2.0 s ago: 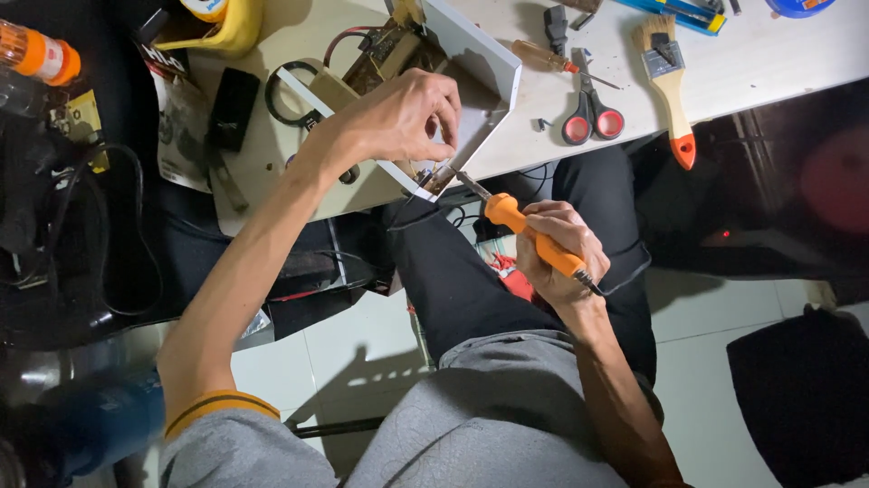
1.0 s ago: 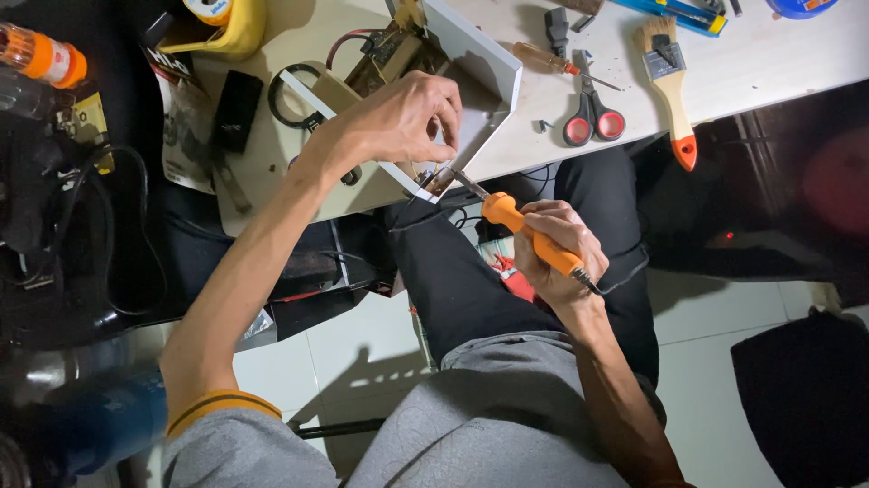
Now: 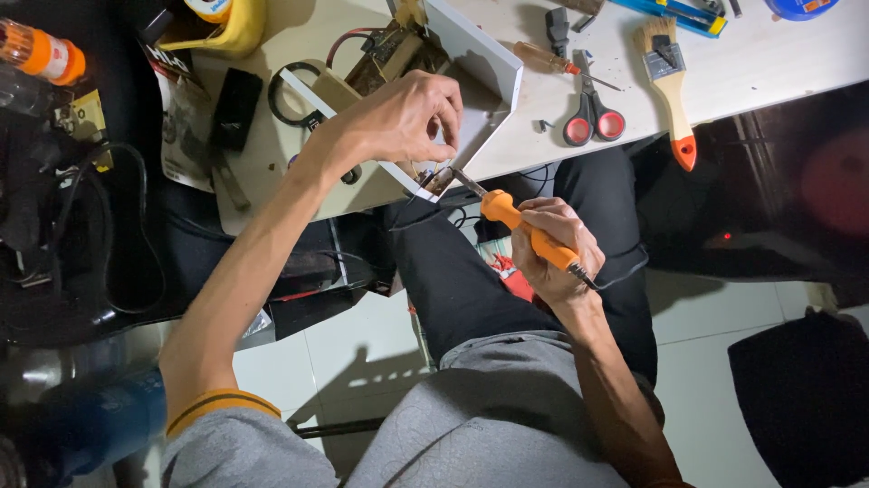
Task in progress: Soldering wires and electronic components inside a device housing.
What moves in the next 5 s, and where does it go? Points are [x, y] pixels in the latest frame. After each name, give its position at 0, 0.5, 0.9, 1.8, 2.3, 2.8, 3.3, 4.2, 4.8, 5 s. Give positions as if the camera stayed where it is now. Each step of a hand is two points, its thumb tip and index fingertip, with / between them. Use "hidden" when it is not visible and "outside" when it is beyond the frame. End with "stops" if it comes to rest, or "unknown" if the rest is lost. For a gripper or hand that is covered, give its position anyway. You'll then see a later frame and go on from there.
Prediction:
orange soldering iron: [520, 222] [522, 221] [527, 219] [523, 221] [522, 220] [521, 217] [522, 217] [517, 220] [551, 216] [527, 212]
right hand: [526, 219]/[528, 219] [523, 218]/[530, 217] [531, 216]/[538, 216] [526, 217]/[532, 217] [524, 216]/[530, 215] [525, 215]/[531, 211] [525, 214]/[531, 212] [516, 217]/[524, 216] [556, 213]/[564, 211] [532, 214]/[540, 211]

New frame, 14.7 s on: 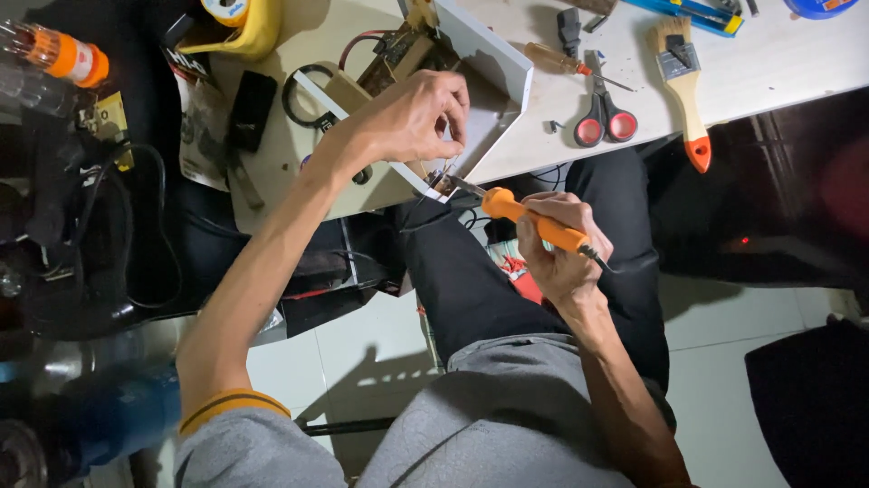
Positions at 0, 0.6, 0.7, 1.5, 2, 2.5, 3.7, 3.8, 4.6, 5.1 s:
orange soldering iron: [521, 214] [525, 204] [529, 203] [541, 202] [533, 203] [529, 202] [564, 206] [617, 189] outside outside
right hand: [529, 215]/[535, 208] [530, 202]/[539, 198] [531, 202]/[538, 197] [547, 201]/[554, 192] [540, 203]/[546, 198] [537, 201]/[545, 196] [583, 208]/[590, 201] [638, 194]/[649, 189] outside outside

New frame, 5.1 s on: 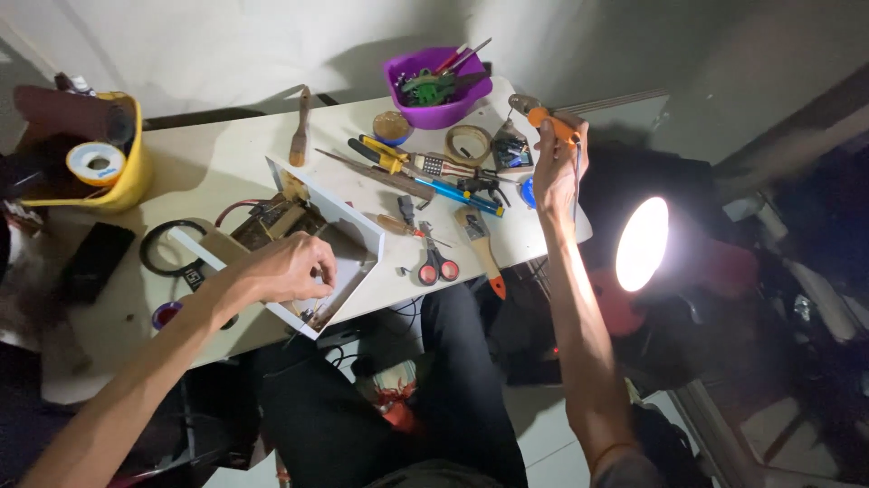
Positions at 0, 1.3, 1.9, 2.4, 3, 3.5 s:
orange soldering iron: [547, 123] [564, 149] hidden hidden hidden hidden
right hand: [548, 116]/[554, 113] [348, 315]/[348, 303] [344, 305]/[350, 291] [342, 311]/[342, 304] [355, 312]/[354, 305] [336, 305]/[337, 304]

